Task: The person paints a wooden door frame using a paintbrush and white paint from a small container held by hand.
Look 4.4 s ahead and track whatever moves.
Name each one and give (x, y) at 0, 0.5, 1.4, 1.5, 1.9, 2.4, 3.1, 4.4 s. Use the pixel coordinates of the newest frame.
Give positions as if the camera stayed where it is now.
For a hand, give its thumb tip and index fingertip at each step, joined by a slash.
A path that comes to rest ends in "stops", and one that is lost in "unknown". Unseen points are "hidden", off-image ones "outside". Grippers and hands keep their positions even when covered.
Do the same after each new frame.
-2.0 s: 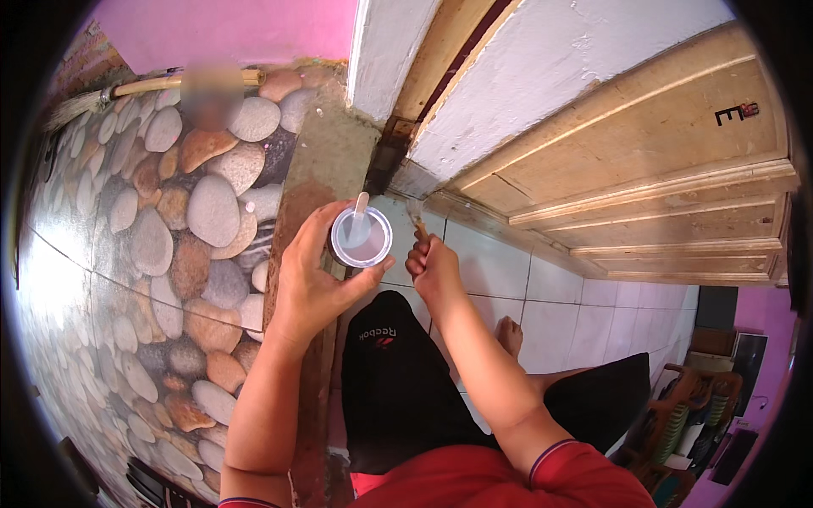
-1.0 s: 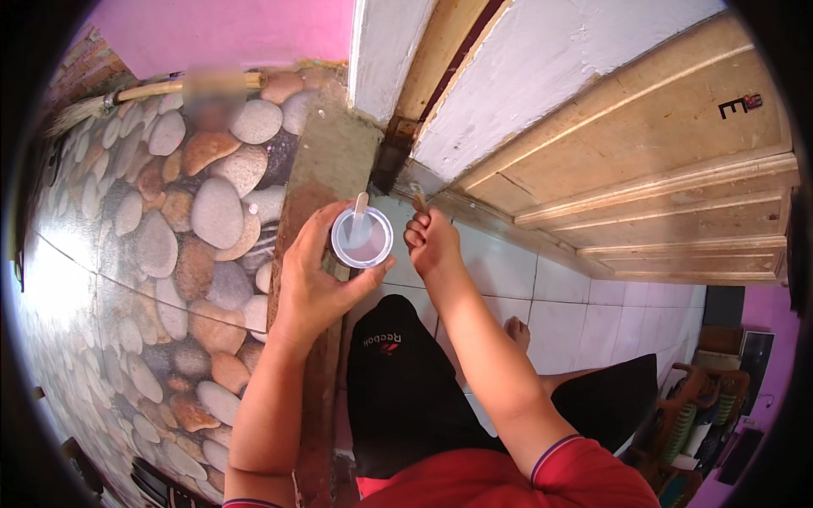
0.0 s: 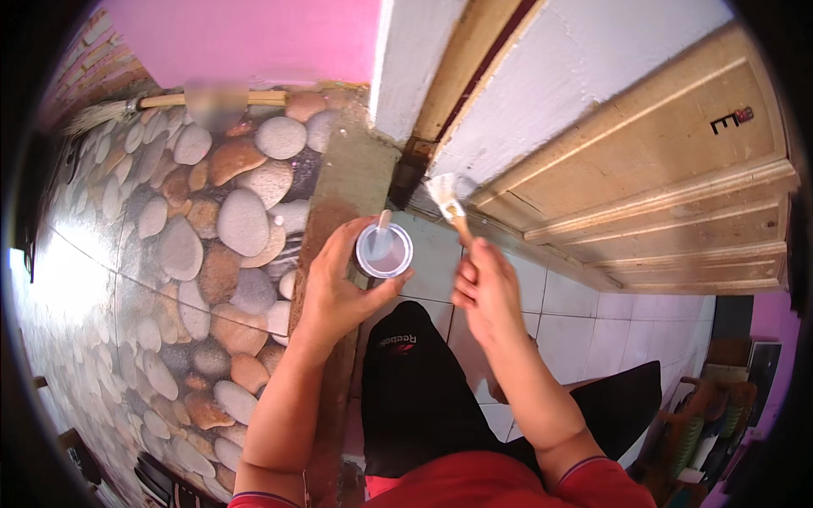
wooden-handled paintbrush: (456, 217) (472, 275) (449, 274) (452, 271) (464, 260) (480, 244) (448, 219) (437, 225)
right hand: (478, 238)/(460, 240) (508, 308)/(509, 277) (476, 295)/(480, 277) (485, 291)/(486, 276) (510, 268)/(498, 274) (513, 257)/(494, 263) (467, 228)/(457, 235) (453, 236)/(446, 249)

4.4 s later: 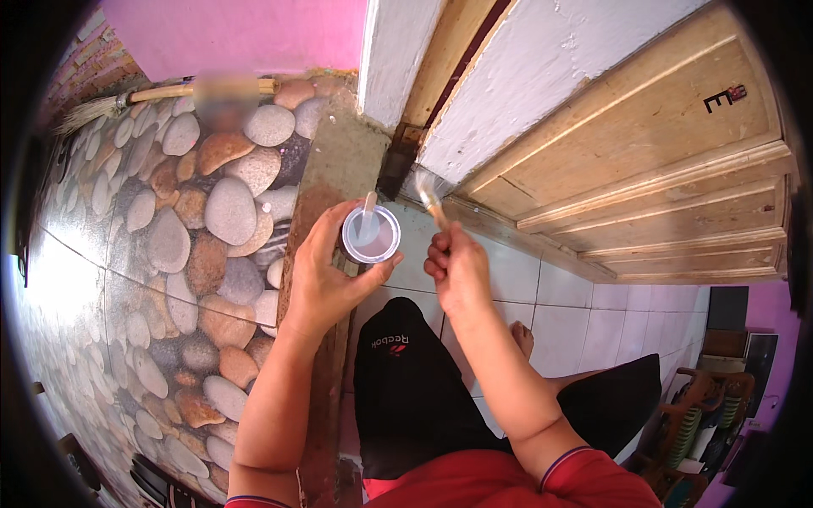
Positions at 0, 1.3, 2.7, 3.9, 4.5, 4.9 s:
wooden-handled paintbrush: (436, 211) (427, 227) (446, 219) (447, 234) (464, 211) (482, 203)
right hand: (453, 222)/(446, 235) (444, 233)/(436, 243) (456, 223)/(445, 229) (453, 252)/(458, 238) (466, 243)/(474, 218) (482, 229)/(490, 206)

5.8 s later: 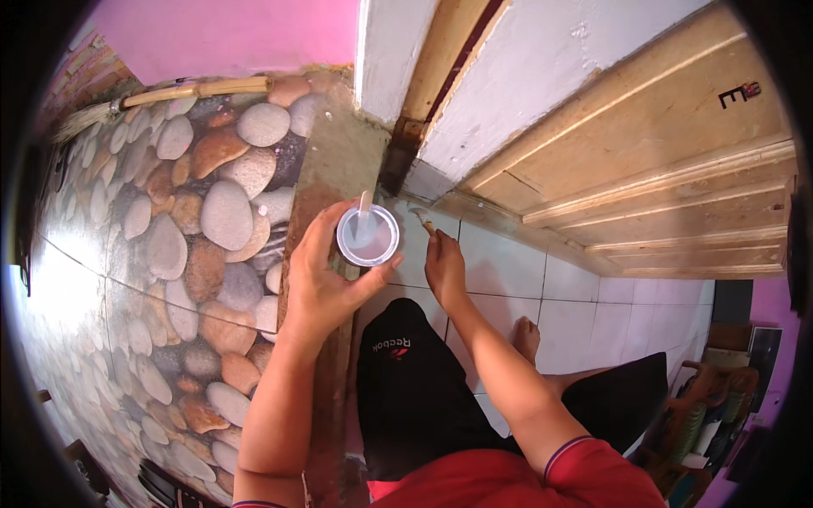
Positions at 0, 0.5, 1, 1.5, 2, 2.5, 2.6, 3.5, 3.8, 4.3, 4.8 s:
wooden-handled paintbrush: (428, 227) (422, 227) (436, 218) (437, 218) (437, 220) (440, 220) (441, 226) (431, 219) (419, 211) (430, 215) (401, 212)
right hand: (433, 240)/(437, 229) (430, 244)/(434, 232) (443, 231)/(444, 218) (440, 233)/(440, 223) (440, 235)/(442, 222) (443, 236)/(443, 224) (447, 244)/(448, 232) (435, 233)/(435, 222) (426, 225)/(426, 214) (435, 229)/(435, 219) (410, 234)/(408, 219)

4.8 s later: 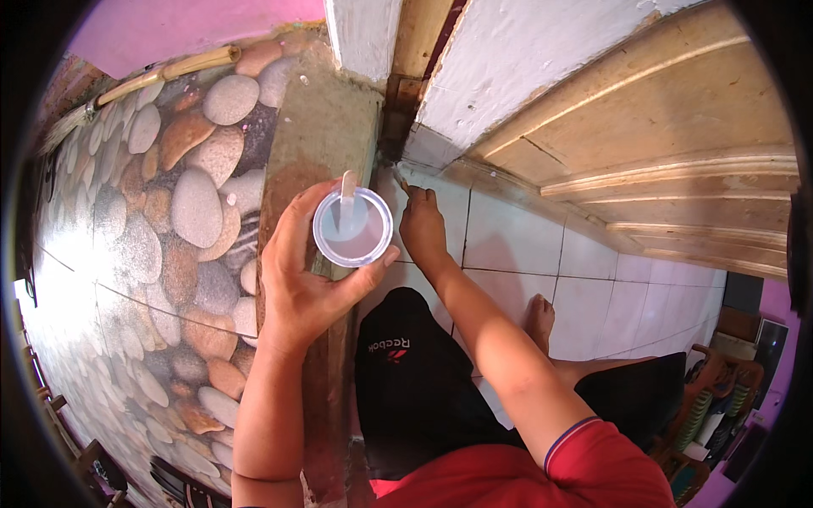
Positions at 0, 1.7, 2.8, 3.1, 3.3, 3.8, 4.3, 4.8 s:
wooden-handled paintbrush: (403, 183) (476, 203) (518, 220) (470, 191) (524, 213) (516, 206) (460, 201) (495, 193)
right hand: (413, 207)/(411, 190) (481, 217)/(482, 205) (516, 221)/(510, 224) (476, 199)/(472, 201) (519, 214)/(517, 220) (513, 208)/(512, 214) (459, 212)/(461, 214) (509, 228)/(516, 211)

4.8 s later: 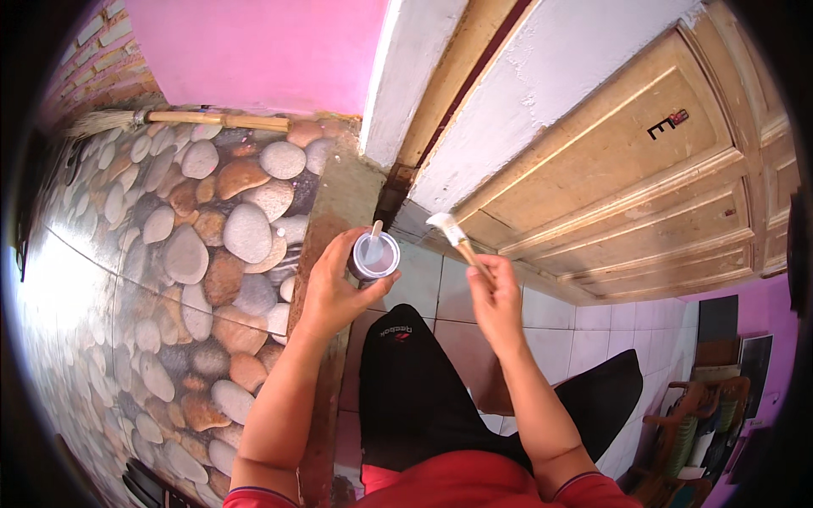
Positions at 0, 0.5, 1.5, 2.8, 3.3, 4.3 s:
small round paint can with stir stick: (375, 255) (381, 257) (384, 256) (381, 256) (373, 250) (729, 425)
wooden-handled paintbrush: (464, 246) (446, 276) (446, 268) (500, 269) (563, 295) hidden
left hand: (395, 275)/(371, 231) (401, 276)/(377, 230) (404, 275)/(380, 230) (400, 278)/(378, 234) (396, 272)/(366, 226) (728, 426)/(743, 387)
right hand: (474, 270)/(478, 259) (469, 300)/(474, 280) (466, 286)/(470, 273) (531, 287)/(505, 290) (591, 306)/(568, 313) unknown

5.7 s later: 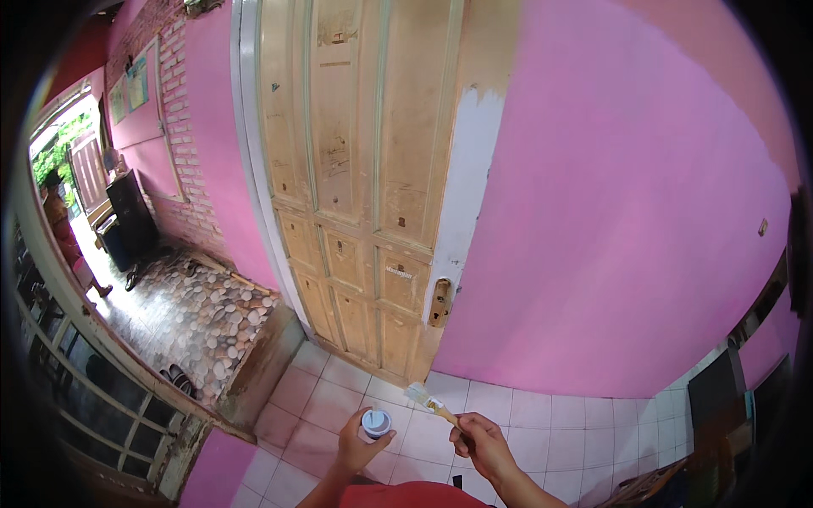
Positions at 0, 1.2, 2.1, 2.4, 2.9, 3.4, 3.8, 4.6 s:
small round paint can with stir stick: (375, 424) (391, 493) outside outside outside hidden hidden outside
wooden-handled paintbrush: (438, 409) (445, 465) outside outside outside hidden hidden hidden
left hand: (393, 434)/(370, 410) (413, 499)/(382, 478) outside outside outside unknown
right hand: (464, 419)/(452, 421) (473, 465)/(460, 470) (313, 505)/outside outside outside outside unknown

